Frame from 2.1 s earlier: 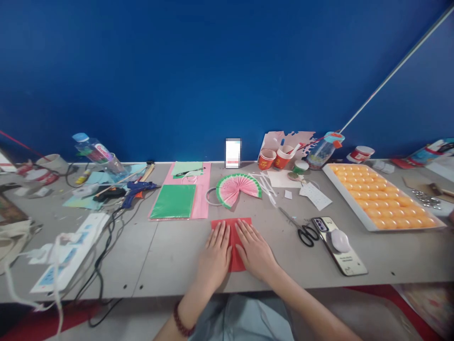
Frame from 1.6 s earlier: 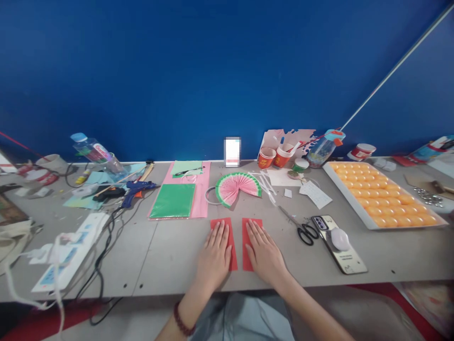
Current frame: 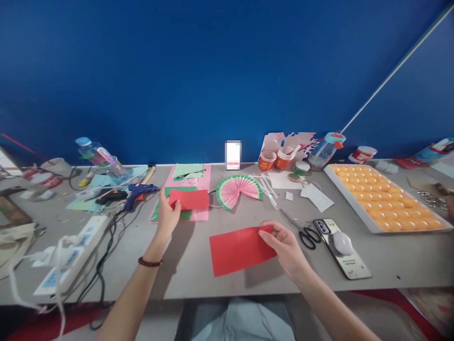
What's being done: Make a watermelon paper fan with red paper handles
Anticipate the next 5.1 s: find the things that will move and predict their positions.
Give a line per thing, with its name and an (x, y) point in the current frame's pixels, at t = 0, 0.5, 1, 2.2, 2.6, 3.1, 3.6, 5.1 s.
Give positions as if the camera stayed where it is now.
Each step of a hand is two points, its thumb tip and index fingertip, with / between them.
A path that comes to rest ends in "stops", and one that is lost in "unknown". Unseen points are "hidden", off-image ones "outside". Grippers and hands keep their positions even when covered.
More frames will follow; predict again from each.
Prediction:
red paper half-sheet: (242, 249) (237, 218) (238, 217) (240, 257) (235, 239) (237, 234) (236, 239) (235, 247)
right hand: (262, 230)/(259, 229) (250, 207)/(251, 209) (250, 209)/(249, 208) (253, 231)/(247, 233) (250, 216)/(241, 211) (246, 214)/(245, 217) (242, 217)/(242, 221) (245, 219)/(242, 216)

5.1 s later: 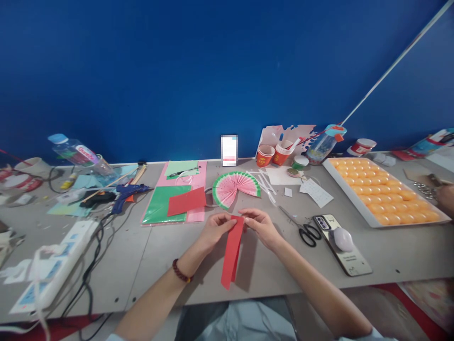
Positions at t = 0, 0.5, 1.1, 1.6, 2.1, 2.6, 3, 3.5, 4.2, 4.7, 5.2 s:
red paper half-sheet: (233, 250) (237, 250) (239, 239) (239, 231) (232, 215) (235, 211) (236, 215) (233, 227) (237, 217) (241, 210) (244, 209)
left hand: (237, 220)/(233, 227) (235, 216)/(232, 229) (236, 218)/(231, 229) (233, 217)/(233, 220) (220, 205)/(219, 207) (221, 210)/(222, 207) (222, 214)/(223, 213) (232, 223)/(233, 220) (230, 220)/(230, 214) (224, 212)/(225, 210) (226, 213)/(227, 210)
right hand: (243, 220)/(239, 216) (240, 219)/(242, 224) (237, 225)/(235, 218) (238, 222)/(239, 223) (241, 219)/(242, 217) (256, 207)/(255, 207) (256, 207)/(255, 207) (249, 211)/(249, 212) (258, 205)/(257, 207) (265, 201)/(264, 202) (266, 201)/(265, 203)

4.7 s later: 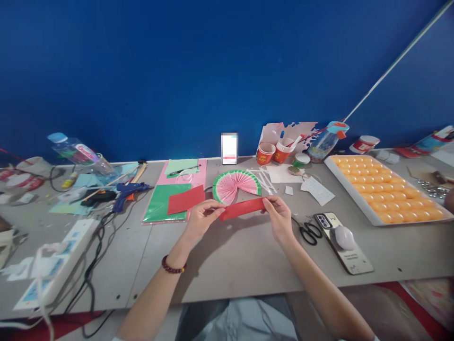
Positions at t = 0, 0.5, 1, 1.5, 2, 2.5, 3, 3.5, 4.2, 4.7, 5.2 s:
red paper half-sheet: (241, 208) (244, 208) (243, 207) (241, 208) (240, 212) (241, 212) (240, 213) (240, 216) (238, 219) (238, 220) (234, 221)
left hand: (224, 210)/(225, 208) (226, 211)/(227, 208) (225, 211)/(229, 208) (223, 212)/(230, 207) (222, 213)/(230, 209) (221, 213)/(230, 210) (221, 213)/(230, 210) (222, 215)/(230, 212) (221, 220)/(231, 218) (220, 221)/(228, 219) (220, 221)/(225, 220)
right hand: (265, 200)/(264, 201) (267, 199)/(266, 201) (266, 200)/(265, 200) (263, 202)/(261, 194) (260, 204)/(257, 199) (260, 205)/(259, 203) (260, 206)/(256, 203) (261, 209)/(254, 208) (258, 212)/(251, 214) unknown

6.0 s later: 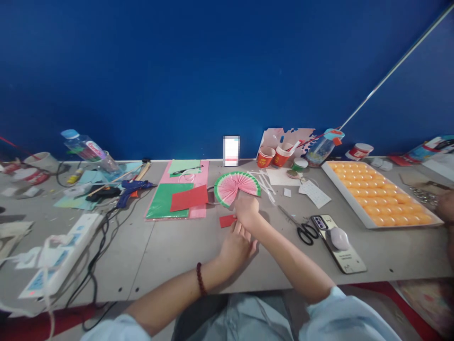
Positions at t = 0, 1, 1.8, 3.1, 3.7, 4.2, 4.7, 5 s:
red paper half-sheet: (234, 219) (234, 219) (240, 217) (239, 218) (237, 218) (241, 214) (243, 227) (240, 224)
left hand: (255, 242)/(251, 231) (239, 243)/(240, 226) (238, 243)/(240, 224) (227, 245)/(233, 226) (225, 228)/(226, 225) (229, 218)/(232, 220) (228, 209)/(228, 211) (230, 212)/(229, 214)
right hand: (240, 214)/(239, 212) (242, 214)/(241, 214) (244, 236)/(239, 222) (249, 237)/(240, 225) (249, 223)/(243, 223) (243, 214)/(241, 216) (241, 213)/(235, 226) (243, 224)/(238, 221)

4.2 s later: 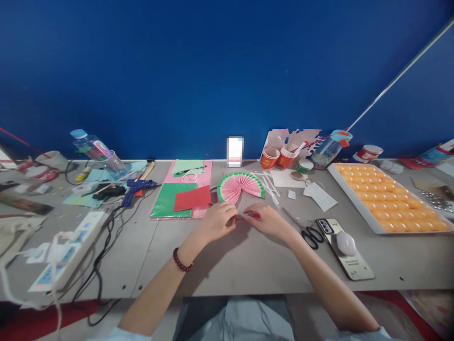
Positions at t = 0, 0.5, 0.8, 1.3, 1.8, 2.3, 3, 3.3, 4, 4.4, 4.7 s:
red paper half-sheet: (245, 216) (246, 229) (243, 226) (244, 220) (247, 244) (238, 239) (231, 237) (228, 235) (233, 229) (233, 235) (239, 226)
left hand: (232, 219)/(235, 221) (232, 211)/(231, 212) (233, 214)/(232, 216) (232, 219)/(235, 221) (247, 220)/(249, 219) (245, 217)/(244, 220) (246, 218)/(246, 219) (248, 221)/(251, 218) (243, 221)/(248, 211) (244, 230)/(251, 214) (243, 220)/(248, 212)
right hand: (246, 216)/(244, 217) (245, 215)/(238, 228) (247, 226)/(241, 223) (259, 219)/(255, 223) (262, 231)/(254, 233) (253, 213)/(247, 210) (250, 219)/(249, 220) (252, 217)/(251, 218) (262, 226)/(250, 211) (256, 222)/(254, 222) (260, 217)/(257, 216)

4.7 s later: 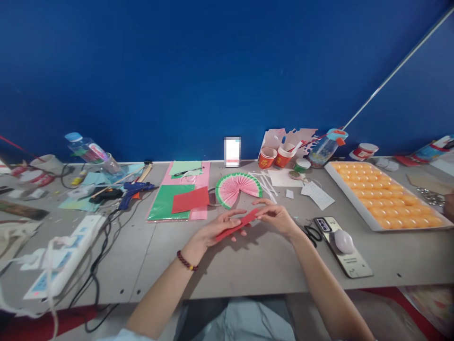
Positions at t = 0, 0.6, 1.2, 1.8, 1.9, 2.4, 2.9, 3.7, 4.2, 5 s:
red paper half-sheet: (237, 226) (240, 225) (245, 218) stops
right hand: (257, 217)/(255, 216) (257, 213)/(255, 213) (248, 216)/(248, 206) (251, 210)/(249, 211) (252, 210)/(249, 210) (253, 210)/(251, 211) (253, 210)/(252, 213) (249, 214)/(250, 220) (254, 208)/(254, 220) (250, 211)/(252, 223)

